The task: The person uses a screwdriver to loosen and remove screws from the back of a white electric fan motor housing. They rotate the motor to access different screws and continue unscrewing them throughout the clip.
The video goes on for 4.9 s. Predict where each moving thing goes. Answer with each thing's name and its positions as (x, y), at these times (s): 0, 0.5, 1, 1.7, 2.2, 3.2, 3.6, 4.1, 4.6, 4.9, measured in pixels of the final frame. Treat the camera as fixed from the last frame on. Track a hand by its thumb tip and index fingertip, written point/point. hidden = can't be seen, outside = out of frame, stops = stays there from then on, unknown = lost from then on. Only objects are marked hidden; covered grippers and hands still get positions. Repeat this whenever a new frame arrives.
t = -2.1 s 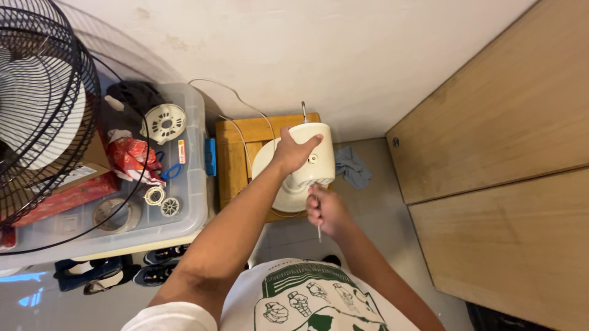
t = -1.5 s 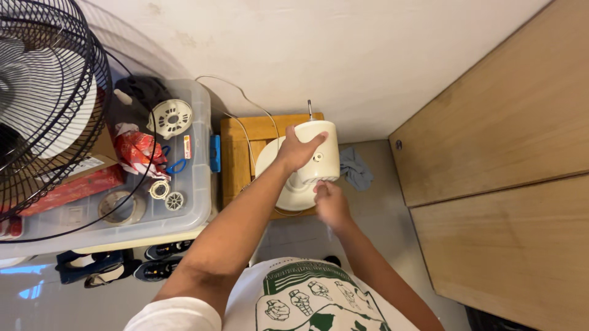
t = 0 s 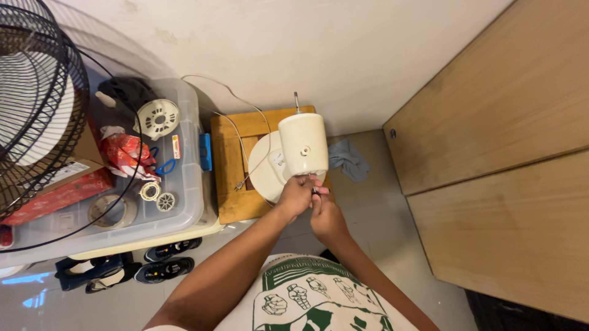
black-handled screwdriver: (315, 191) (316, 197) (315, 201) (319, 198) (317, 205) (314, 200) (316, 202) (315, 197) stops

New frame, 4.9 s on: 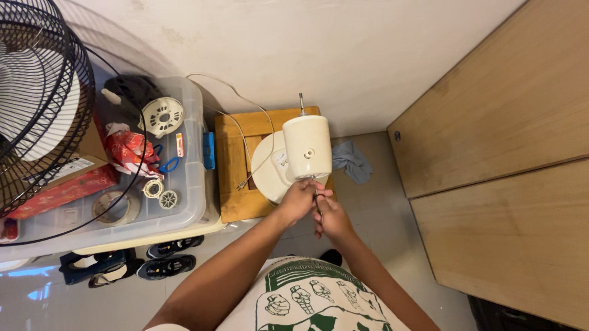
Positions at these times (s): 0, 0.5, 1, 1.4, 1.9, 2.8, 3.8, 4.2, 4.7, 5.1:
black-handled screwdriver: (316, 200) (316, 202) (316, 204) (314, 202) (300, 201) (304, 200) (313, 188) (311, 193) (307, 195) (315, 201)
left hand: (315, 182)/(322, 186) (313, 184)/(320, 191) (313, 185)/(318, 189) (315, 185)/(318, 190) (303, 178)/(307, 187) (305, 179)/(307, 189) (319, 147)/(287, 117) (317, 146)/(284, 116) (316, 149)/(283, 119) (315, 156)/(286, 126)
right hand: (322, 193)/(314, 198) (314, 201)/(312, 198) (317, 196)/(311, 205) (317, 194)/(309, 196) (300, 190)/(294, 195) (304, 196)/(299, 199) (308, 191)/(301, 190) (307, 186)/(301, 188) (304, 184)/(298, 188) (309, 189)/(303, 189)

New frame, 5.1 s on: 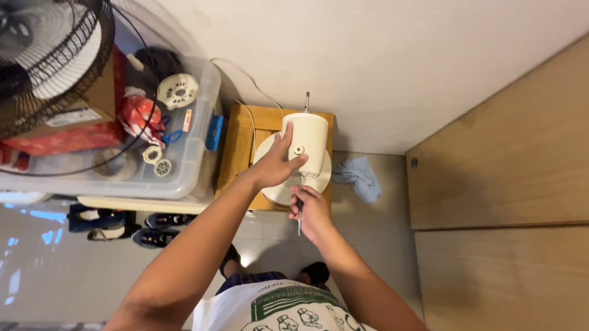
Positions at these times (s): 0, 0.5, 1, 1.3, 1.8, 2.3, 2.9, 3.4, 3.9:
left hand: (308, 157)/(288, 122) (295, 220)/(292, 226) (293, 225)/(293, 228) (294, 221)/(295, 226) (294, 195)/(294, 197) (295, 187)/(298, 192) (283, 178)/(276, 183) (309, 162)/(298, 111) (313, 161)/(299, 110)
right hand: (297, 190)/(291, 188) (297, 192)/(292, 187) (297, 193)/(290, 192) (297, 201)/(286, 203) (297, 200)/(290, 199) (293, 204)/(287, 205) (293, 205)/(292, 206) (297, 208)/(286, 208) (295, 208)/(285, 208)

